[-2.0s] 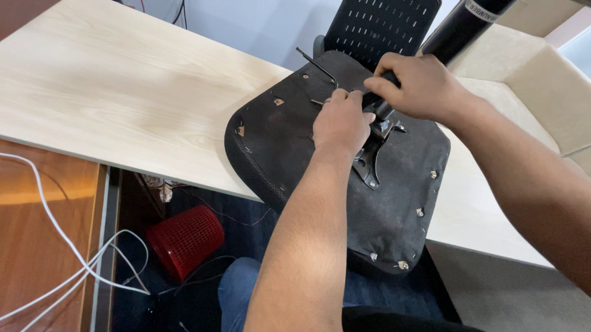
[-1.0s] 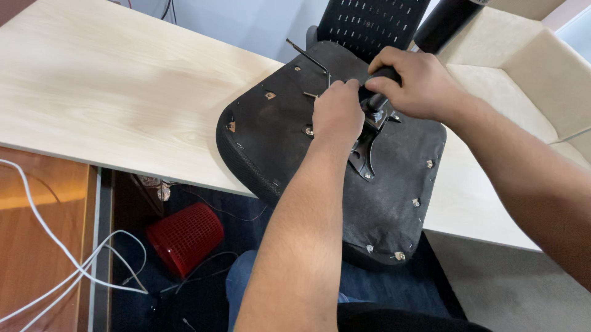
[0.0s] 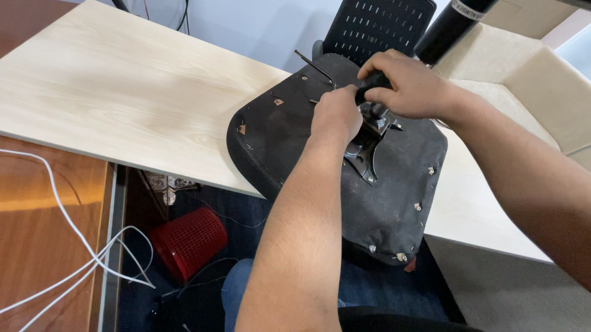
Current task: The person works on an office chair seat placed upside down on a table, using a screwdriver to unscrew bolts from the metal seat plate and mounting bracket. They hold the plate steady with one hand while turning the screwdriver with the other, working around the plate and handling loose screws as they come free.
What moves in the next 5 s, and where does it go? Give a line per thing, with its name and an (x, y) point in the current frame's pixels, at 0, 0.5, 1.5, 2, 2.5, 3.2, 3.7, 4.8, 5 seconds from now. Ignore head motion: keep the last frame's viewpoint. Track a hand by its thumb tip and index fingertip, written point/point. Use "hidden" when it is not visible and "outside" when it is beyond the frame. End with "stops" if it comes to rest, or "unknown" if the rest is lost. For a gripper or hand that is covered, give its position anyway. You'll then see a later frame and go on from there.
black-handled screwdriver: (362, 92) (369, 81) (365, 89) (366, 93) (365, 98) (365, 101) (350, 104) stops
left hand: (352, 106)/(357, 93) (360, 106)/(355, 94) (358, 109)/(353, 98) (354, 112)/(352, 105) (350, 113)/(356, 98) (353, 117)/(354, 106) (312, 138)/(314, 130) (315, 137)/(314, 136) (315, 135)/(315, 135)
right hand: (370, 96)/(365, 78) (359, 86)/(368, 75) (367, 93)/(374, 75) (372, 100)/(370, 78) (368, 88)/(378, 81) (382, 105)/(381, 81) (372, 104)/(359, 87) (360, 92)/(361, 77) (359, 89)/(367, 79)

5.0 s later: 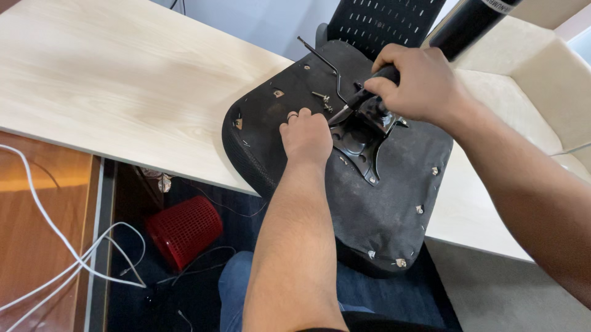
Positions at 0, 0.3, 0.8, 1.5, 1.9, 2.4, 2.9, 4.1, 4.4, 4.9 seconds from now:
left hand: (320, 130)/(319, 130) (320, 128)/(319, 130) (317, 127)/(318, 128) (313, 125)/(311, 116) (320, 131)/(319, 121) (319, 126)/(321, 127) (318, 126)/(320, 126) (319, 136)/(319, 128) stops
right hand: (372, 85)/(380, 75) (372, 93)/(374, 68) (377, 91)/(387, 80) (382, 98)/(384, 79) (380, 99)/(383, 83) (381, 103)/(383, 84) (376, 103)/(383, 84) (368, 94)/(384, 77) (374, 96)/(375, 76) (373, 96)/(391, 89)

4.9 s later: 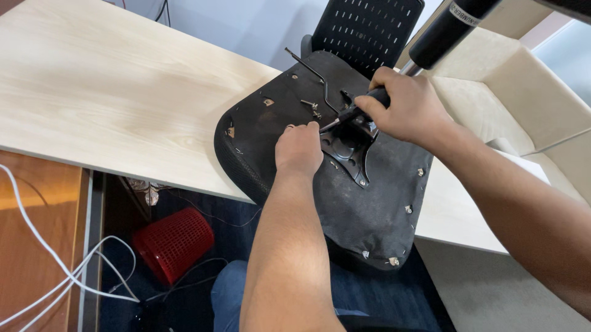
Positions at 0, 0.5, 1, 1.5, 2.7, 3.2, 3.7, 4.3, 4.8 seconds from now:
black-handled screwdriver: (353, 112) (358, 107) (361, 112) (373, 101) (417, 157) (413, 150) (411, 145) (412, 142) (408, 141)
left hand: (312, 143)/(312, 136) (349, 127)/(338, 113) (337, 124)/(338, 118) (363, 120)/(355, 107) (367, 171)/(370, 172) (367, 176)/(366, 171) (363, 179)/(368, 167) stops
right hand: (360, 101)/(377, 94) (373, 111)/(374, 88) (368, 102)/(388, 105) (374, 114)/(373, 92) (431, 147)/(440, 141) (430, 149)/(431, 128) (429, 144)/(422, 127) (424, 143)/(418, 126) (418, 134)/(417, 122)

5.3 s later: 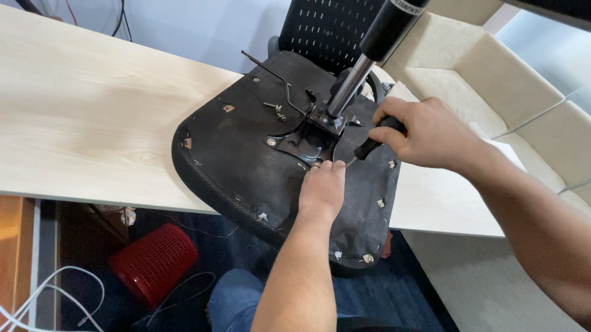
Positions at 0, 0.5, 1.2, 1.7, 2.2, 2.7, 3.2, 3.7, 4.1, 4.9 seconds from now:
black-handled screwdriver: (371, 143) (370, 143) (376, 149) (378, 160) (391, 171) (398, 164) (355, 162) (328, 152) (330, 160) (329, 151)
left hand: (337, 176)/(338, 166) (339, 174)/(339, 166) (338, 172)/(339, 168) (327, 175)/(332, 168) (329, 182)/(328, 178) (313, 156)/(308, 146) (285, 154)/(281, 137) (298, 154)/(299, 135) (304, 151)/(309, 143) (303, 151)/(309, 140)
right hand: (375, 134)/(381, 124) (375, 135)/(380, 126) (385, 140)/(392, 127) (383, 150)/(403, 146) (396, 173)/(402, 156) (423, 149)/(422, 158) (376, 156)/(375, 160) (339, 157)/(347, 145) (340, 175)/(350, 162) (340, 159)/(351, 142)

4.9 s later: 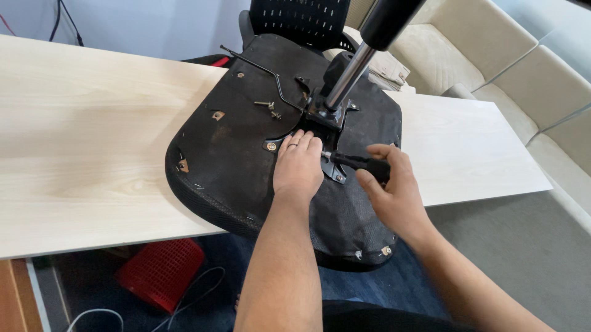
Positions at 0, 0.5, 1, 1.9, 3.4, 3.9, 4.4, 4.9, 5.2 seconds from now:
right hand: (359, 169)/(368, 148) (362, 163)/(369, 142) (365, 165)/(371, 144) (364, 159)/(372, 150) (368, 171)/(374, 151) (367, 170)/(373, 154) (372, 164)/(374, 147) (369, 154)/(375, 147) (371, 160)/(375, 144)

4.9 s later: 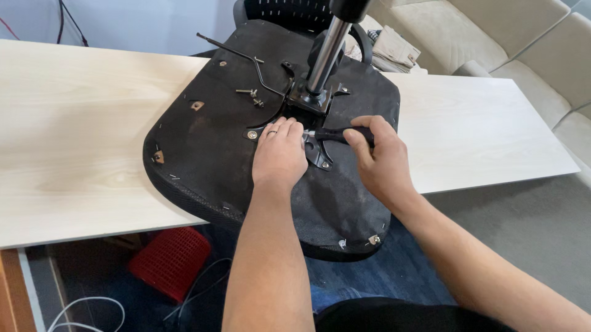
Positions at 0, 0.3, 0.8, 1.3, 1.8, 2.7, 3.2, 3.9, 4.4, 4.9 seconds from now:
black-handled screwdriver: (328, 135) (332, 132) (332, 136) (332, 143) (345, 141) (342, 134) (341, 135) (338, 136) (334, 138) (334, 139)
left hand: (300, 137)/(297, 129) (302, 137)/(298, 126) (301, 139)/(297, 127) (301, 138)/(297, 126) (299, 138)/(296, 110) (316, 136)/(312, 117) stops
right hand: (349, 133)/(356, 126) (352, 140)/(357, 123) (354, 127)/(358, 127) (353, 139)/(355, 142) (364, 149)/(366, 142) (363, 137)/(369, 129) (364, 133)/(362, 136) (353, 146)/(360, 132) (349, 153)/(354, 138) (347, 157)/(355, 137)

